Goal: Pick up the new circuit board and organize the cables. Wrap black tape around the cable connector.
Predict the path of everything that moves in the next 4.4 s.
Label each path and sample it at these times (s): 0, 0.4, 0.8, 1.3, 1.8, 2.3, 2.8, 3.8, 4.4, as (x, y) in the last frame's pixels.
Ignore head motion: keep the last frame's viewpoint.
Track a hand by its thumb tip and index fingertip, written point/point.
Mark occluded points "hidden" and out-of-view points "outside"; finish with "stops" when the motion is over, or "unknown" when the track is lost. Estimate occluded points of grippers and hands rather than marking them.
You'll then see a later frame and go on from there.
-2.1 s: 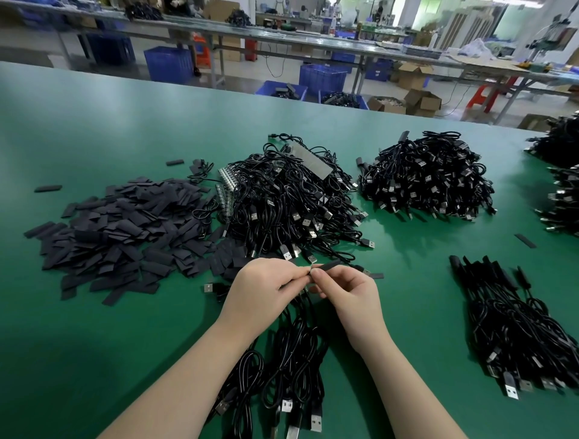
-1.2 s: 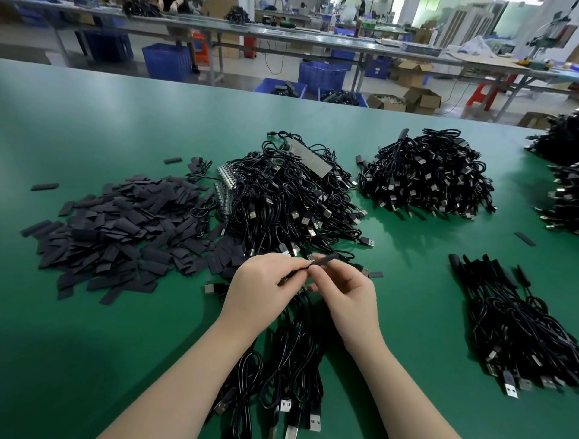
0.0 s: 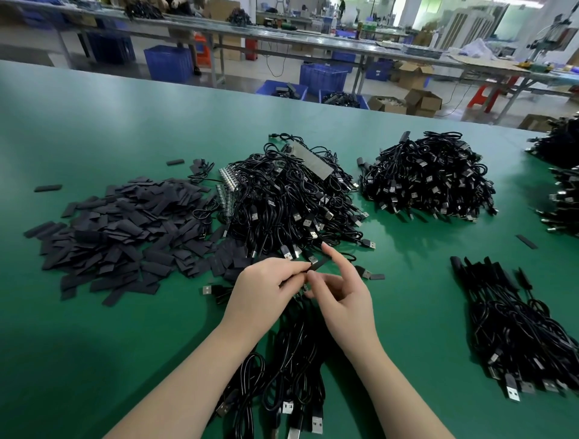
black USB cable with small circuit board: (301, 274) (302, 279) (309, 272) (487, 278) hidden hidden hidden hidden hidden
flat black sleeve: (320, 262) (331, 263) (356, 249) (501, 179) hidden hidden hidden hidden hidden
left hand: (299, 275)/(308, 261) (308, 281)/(318, 255) (304, 273)/(311, 248) (279, 242)/(283, 228) (268, 249)/(277, 242) (258, 248)/(271, 239) (261, 250)/(274, 243) (295, 282)/(295, 277) (305, 281)/(302, 265)
right hand: (309, 273)/(324, 240) (314, 269)/(313, 285) (314, 268)/(308, 268) (503, 214)/(472, 229) (403, 265)/(417, 244) (283, 287)/(285, 276) (288, 284)/(288, 282) (295, 291)/(303, 278) (308, 274)/(308, 263)

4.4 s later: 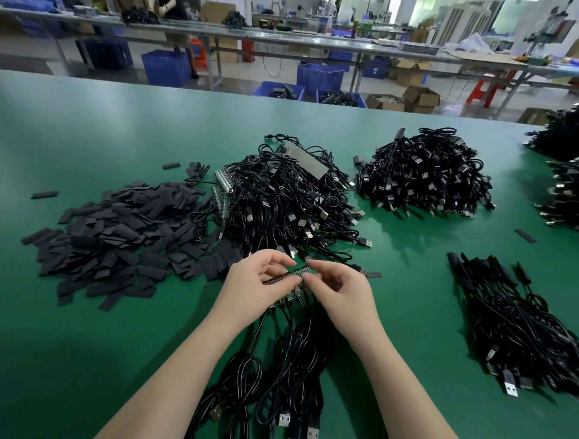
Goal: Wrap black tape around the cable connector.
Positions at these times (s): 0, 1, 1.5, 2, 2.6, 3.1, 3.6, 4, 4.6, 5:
circuit board strip with attached black USB cables: (287, 355) (281, 351) (281, 352) (278, 353) (267, 362) (271, 356) stops
black USB cable with small circuit board: hidden hidden hidden (324, 339) (347, 284) (442, 252) (295, 256) (261, 241) (265, 234) (282, 275)
left hand: (300, 281)/(296, 265) (304, 277)/(291, 252) (301, 280)/(281, 267) (304, 283)/(289, 262) (317, 293)/(326, 282) (299, 290)/(330, 278) (290, 267)/(291, 232) (263, 236)/(262, 233) (262, 233)/(263, 230) (295, 273)/(296, 267)
right hand: (302, 274)/(303, 263) (305, 270)/(308, 271) (305, 273)/(311, 280) (341, 255)/(340, 261) (361, 206)/(361, 206) (467, 188)/(475, 187) (301, 246)/(308, 246) (310, 258)/(308, 257) (320, 267)/(318, 257) (325, 270)/(324, 267)

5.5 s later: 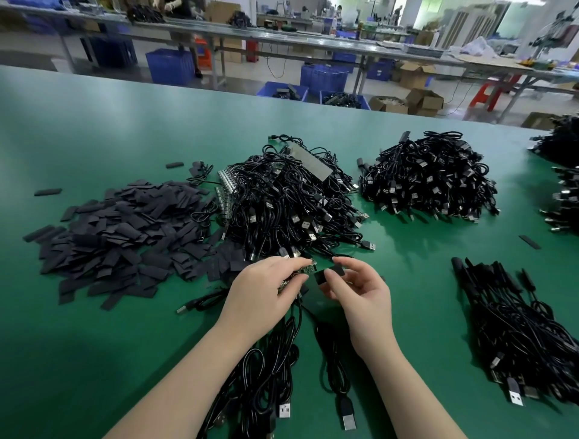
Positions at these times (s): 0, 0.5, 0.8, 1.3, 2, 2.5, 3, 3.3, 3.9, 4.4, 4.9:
left hand: (303, 275)/(310, 258) (310, 283)/(311, 266) (310, 284)/(313, 264) (308, 278)/(313, 264) (307, 278)/(307, 255) (309, 281)/(309, 264) (309, 284)/(313, 266) (311, 290)/(315, 265) (305, 286)/(321, 256) (308, 281)/(314, 264) (309, 282)/(312, 271)
right hand: (325, 274)/(331, 261) (320, 273)/(323, 263) (318, 275)/(319, 265) (316, 280)/(317, 261) (323, 271)/(325, 267) (319, 276)/(325, 268) (316, 282)/(319, 269) (316, 284)/(318, 273) (320, 275)/(319, 266) (328, 270)/(327, 256) (325, 275)/(331, 254)

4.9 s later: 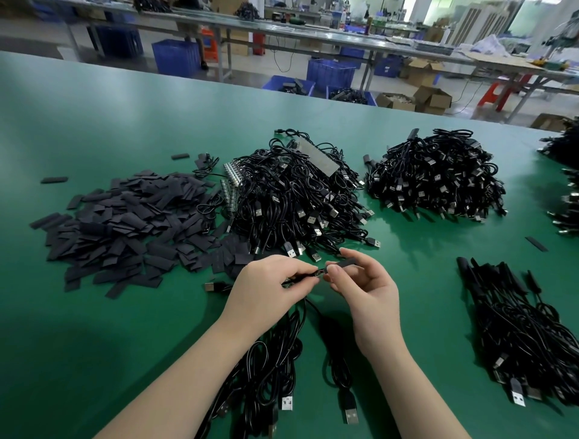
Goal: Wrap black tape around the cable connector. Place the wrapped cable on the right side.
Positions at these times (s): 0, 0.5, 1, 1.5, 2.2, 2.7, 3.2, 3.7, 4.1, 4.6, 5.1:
circuit board strip with attached black USB cables: (278, 353) (278, 353) (278, 353) (278, 353) (278, 353) (278, 353) (278, 353) (280, 352) (277, 353) (286, 343) (284, 346)
black USB cable with small circuit board: (297, 278) (297, 280) (299, 280) (303, 281) (301, 278) (303, 274) (533, 325) hidden hidden hidden hidden
flat black sleeve: (341, 265) (340, 266) (335, 267) (327, 265) (330, 265) (357, 250) (527, 266) hidden hidden hidden hidden
left hand: (314, 277)/(317, 266) (315, 277)/(319, 266) (317, 277)/(323, 264) (308, 282)/(319, 262) (309, 281)/(318, 261) (315, 276)/(315, 252) (290, 259)/(300, 249) (280, 262)/(290, 257) (281, 258)/(291, 251) (308, 276)/(307, 250) (314, 272)/(307, 245)
right hand: (331, 270)/(337, 249) (326, 270)/(337, 256) (318, 274)/(331, 257) (310, 277)/(332, 240) (316, 273)/(311, 282) (323, 264)/(319, 264) (522, 274)/(530, 283) (286, 290)/(297, 262) (290, 292)/(298, 267) (319, 270)/(325, 254) (317, 269)/(319, 265)

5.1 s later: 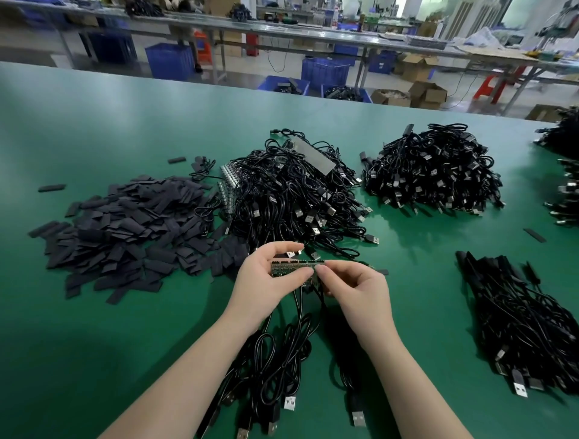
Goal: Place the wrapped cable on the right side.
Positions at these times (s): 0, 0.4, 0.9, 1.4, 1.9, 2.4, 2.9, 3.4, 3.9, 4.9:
black USB cable with small circuit board: hidden hidden hidden (374, 289) (375, 285) (293, 263) (282, 259) (266, 261) (290, 284) (296, 280)
flat black sleeve: hidden hidden hidden hidden hidden hidden hidden (317, 274) (326, 282) (332, 266)
left hand: (313, 271)/(305, 244) (317, 276)/(305, 248) (311, 278)/(297, 256) (305, 279)/(292, 243) (285, 237)/(284, 216) (294, 264)/(301, 244) (297, 258)/(297, 251) (279, 238)/(284, 242) (309, 267)/(314, 263) (315, 280)/(316, 261)
right hand: (316, 267)/(318, 264) (314, 269)/(318, 275) (315, 269)/(318, 276) (456, 214)/(463, 213) (380, 182)/(383, 179) (313, 257)/(318, 257) (303, 285)/(301, 264) (320, 279)/(325, 275) (323, 283)/(323, 271) (322, 270)/(329, 262)

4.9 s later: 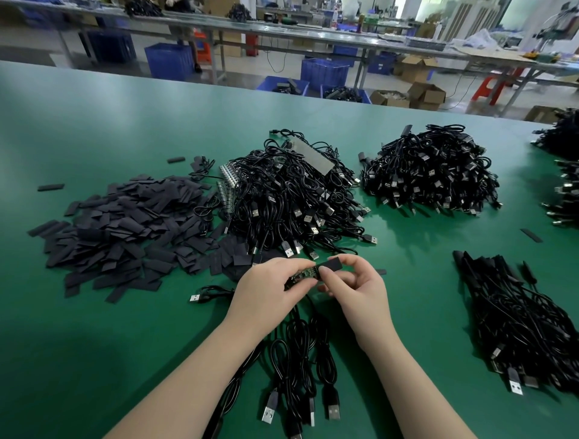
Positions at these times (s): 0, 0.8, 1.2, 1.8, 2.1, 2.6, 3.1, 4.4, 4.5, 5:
left hand: (313, 279)/(315, 261) (312, 276)/(316, 262) (312, 276)/(319, 261) (314, 277)/(320, 268) (315, 280)/(317, 263) (316, 278)/(323, 260) (312, 277)/(317, 258) (307, 276)/(306, 269) (312, 278)/(310, 272) (311, 274)/(317, 267)
right hand: (320, 270)/(327, 261) (319, 272)/(321, 262) (315, 272)/(316, 260) (316, 271)/(317, 269) stops

